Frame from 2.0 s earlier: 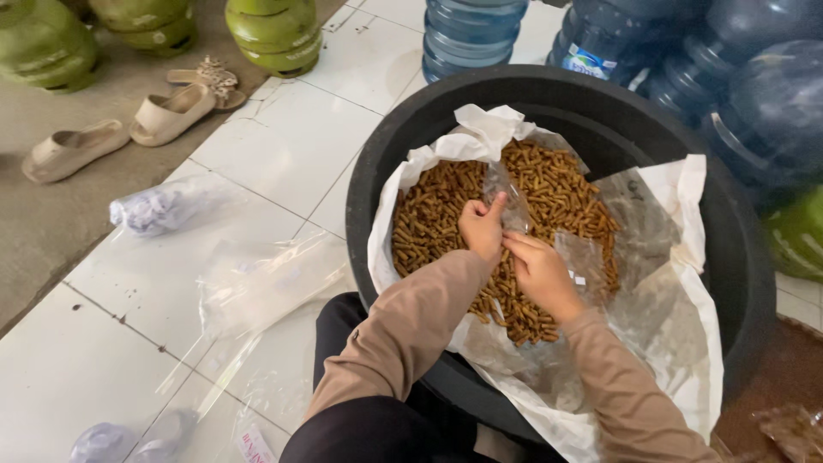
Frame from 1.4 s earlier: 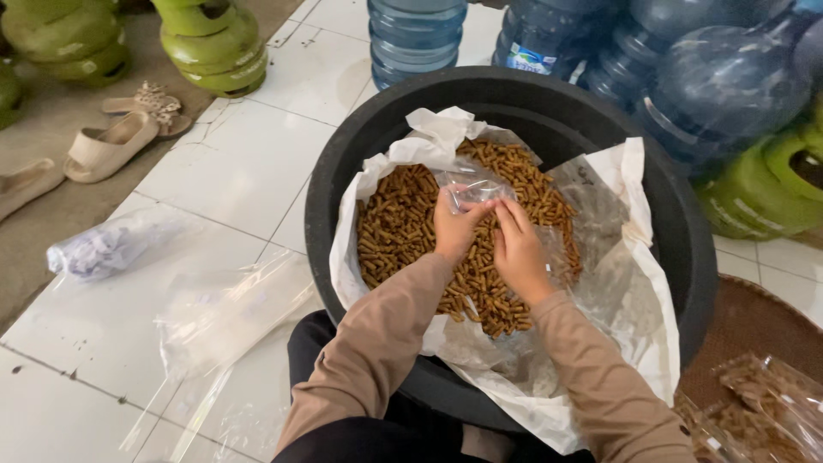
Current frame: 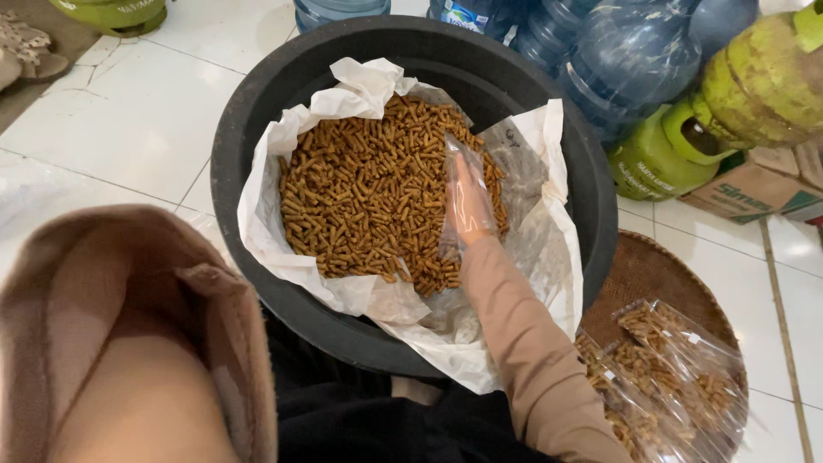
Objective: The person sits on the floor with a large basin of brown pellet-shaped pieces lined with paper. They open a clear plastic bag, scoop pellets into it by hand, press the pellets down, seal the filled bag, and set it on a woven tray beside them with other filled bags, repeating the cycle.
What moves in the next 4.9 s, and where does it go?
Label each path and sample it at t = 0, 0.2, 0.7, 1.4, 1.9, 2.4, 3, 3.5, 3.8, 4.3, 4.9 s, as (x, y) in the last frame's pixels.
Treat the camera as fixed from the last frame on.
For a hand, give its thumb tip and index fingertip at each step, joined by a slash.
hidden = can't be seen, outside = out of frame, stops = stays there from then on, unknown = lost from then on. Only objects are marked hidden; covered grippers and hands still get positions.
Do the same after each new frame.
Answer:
clear plastic bag with white label: (465, 195) (467, 195) (464, 192) (452, 189) (416, 180) (384, 156) (389, 159) (382, 154) (382, 154) (376, 136) (377, 141)
right hand: (451, 186)/(460, 154) (450, 184)/(457, 152) (447, 188)/(455, 155) (426, 172)/(434, 130) (404, 191)/(414, 148) (411, 174)/(435, 157) (395, 207)/(412, 189) (450, 110)/(447, 104) (388, 107)/(400, 107) (405, 126)/(420, 126) (370, 256)/(372, 221)

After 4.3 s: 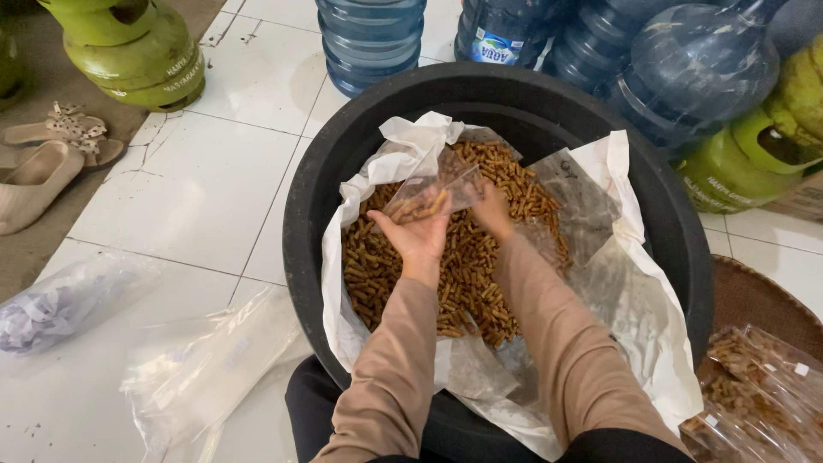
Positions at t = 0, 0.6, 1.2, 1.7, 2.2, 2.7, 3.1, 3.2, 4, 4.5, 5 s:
clear plastic bag with white label: (430, 190) (432, 195) (441, 196) (439, 195) (443, 212) (445, 213) (458, 211) (457, 216) outside outside outside
left hand: (367, 213)/(408, 188) (370, 211)/(405, 195) (373, 214)/(409, 207) (371, 217)/(409, 192) (398, 193)/(421, 183) (398, 195)/(418, 187) (409, 208)/(428, 196) (416, 201)/(429, 190) (556, 339)/(556, 309) (522, 342)/(531, 317) (542, 299)/(551, 283)
right hand: (459, 176)/(471, 171) (431, 308)/(428, 270) (500, 154)/(501, 136) (524, 123)/(463, 133) (485, 215)/(488, 207) (471, 281)/(473, 274) (499, 197)/(493, 185) (508, 204)/(501, 194) (790, 361)/outside outside outside

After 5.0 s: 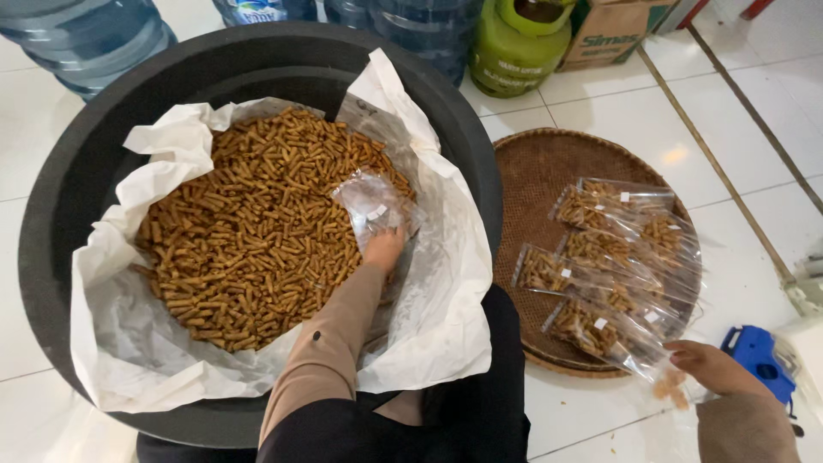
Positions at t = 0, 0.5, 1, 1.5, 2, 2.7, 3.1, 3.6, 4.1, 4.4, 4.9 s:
clear plastic bag with white label: (374, 206) (360, 202) (254, 216) (233, 180) (291, 186) (237, 205) (249, 190) (239, 183) (238, 177) (217, 191) (202, 179)
left hand: (400, 238)/(402, 220) (395, 216)/(392, 213) (232, 187)/(233, 195) (256, 196)/(242, 175) (293, 181)/(250, 181) (152, 198)/(172, 194) (179, 198)/(229, 193) (173, 207)/(221, 197) (185, 213)/(226, 197) (177, 219)/(217, 192) (164, 225)/(206, 199)
right hand: (658, 355)/(649, 341) (573, 207)/(563, 178) (262, 215)/(249, 206) (287, 208)/(271, 191) (280, 193)/(276, 153) (338, 252)/(363, 249) (313, 328)/(319, 273) (321, 310)/(308, 293) (241, 136)/(226, 117) (202, 162)/(184, 144) (232, 112)/(240, 111)

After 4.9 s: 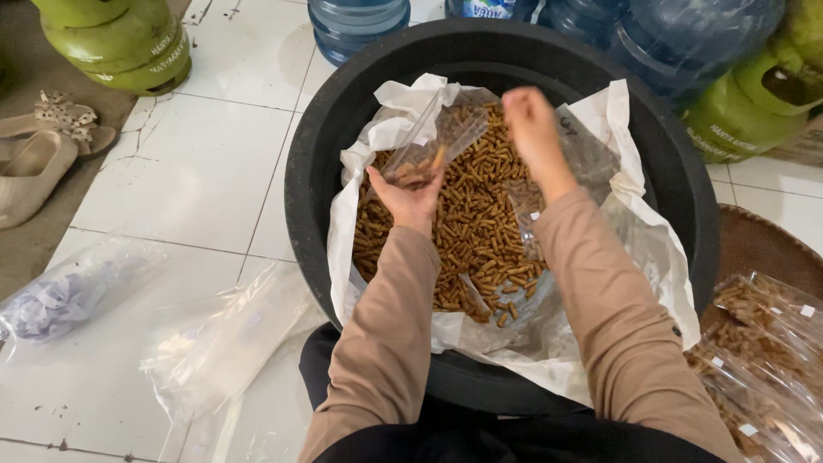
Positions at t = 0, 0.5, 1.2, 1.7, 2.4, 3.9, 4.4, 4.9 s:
clear plastic bag with white label: (433, 144) (450, 143) (441, 146) (446, 155) (516, 183) (786, 440) stops
clear plastic bag with white label: (527, 219) (527, 219) (527, 219) (527, 219) (527, 219) (549, 208) (490, 151) (478, 166)
left hand: (370, 170)/(403, 160) (380, 168)/(413, 157) (378, 173)/(407, 164) (376, 176)/(406, 161) (466, 163)/(475, 154) (557, 211)/(554, 209) (492, 165)/(486, 160) (511, 189)/(510, 182)
right hand: (498, 96)/(495, 97) (402, 302)/(396, 262) (493, 150)/(501, 117) (466, 107)/(464, 101) (558, 196)/(565, 182) outside (498, 171)/(491, 162) (534, 180)/(526, 171)

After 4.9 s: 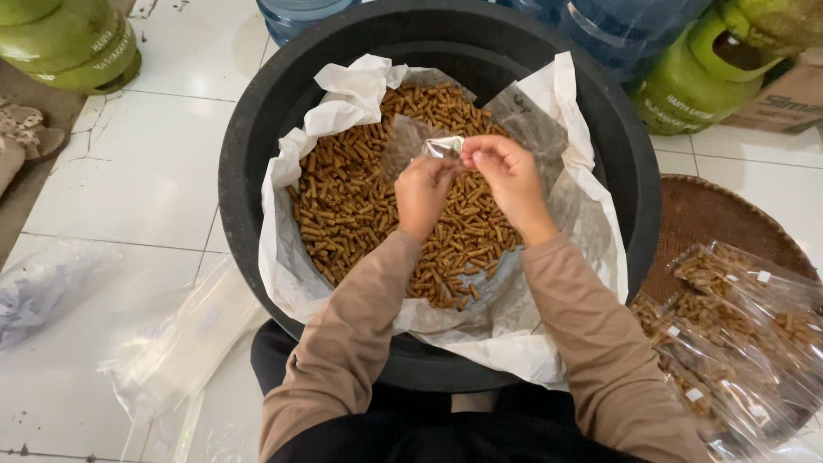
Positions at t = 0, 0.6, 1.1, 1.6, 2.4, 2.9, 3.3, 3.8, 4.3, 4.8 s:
clear plastic bag with white label: (422, 148) (405, 144) (436, 158) (437, 181) (413, 165) (420, 165) (419, 160) (413, 152) stops
left hand: (454, 169)/(452, 162) (455, 170)/(453, 164) (426, 150)/(398, 150) (428, 149)/(406, 138) (364, 143)/(362, 156) (368, 149)/(378, 163) (363, 159)/(380, 162) (353, 163)/(376, 158) stops
right hand: (475, 159)/(467, 151) (449, 177)/(436, 162) (446, 181)/(440, 144) (428, 211)/(415, 158) (460, 185)/(507, 172) (471, 197)/(473, 184) (487, 97)/(491, 81) (497, 81)/(472, 78) (401, 246)/(406, 201) (432, 220)/(436, 194)

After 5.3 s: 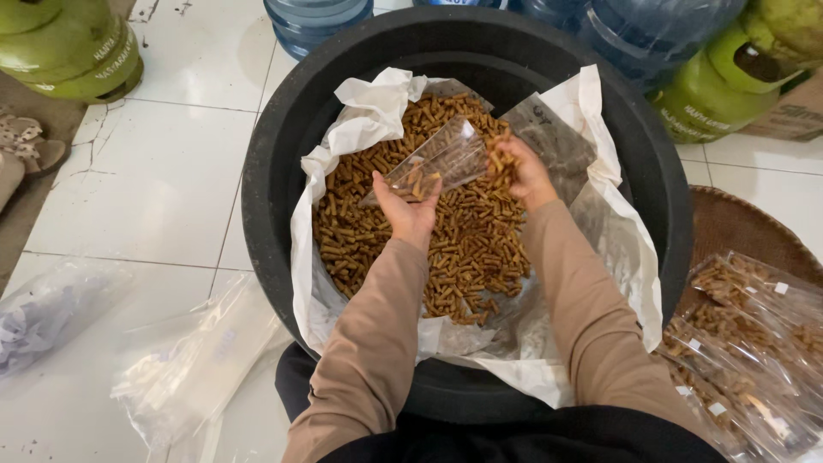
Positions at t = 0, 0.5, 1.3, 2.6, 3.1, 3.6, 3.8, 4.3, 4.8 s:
clear plastic bag with white label: (432, 163) (434, 162) (445, 163) (743, 359) (733, 330) hidden hidden hidden hidden
left hand: (374, 177)/(392, 171) (365, 183)/(391, 173) (400, 152)/(418, 141) (477, 283)/(473, 250) (244, 242)/(221, 215) (285, 344)/(213, 326) (145, 415)/outside (209, 458)/outside outside
right hand: (493, 133)/(488, 129) (499, 86)/(496, 90) (471, 220)/(456, 188) (711, 348)/(728, 309) (764, 392)/(767, 381) (616, 186)/(629, 158) (507, 206)/(505, 174) (484, 222)/(482, 200) (483, 233)/(480, 212)

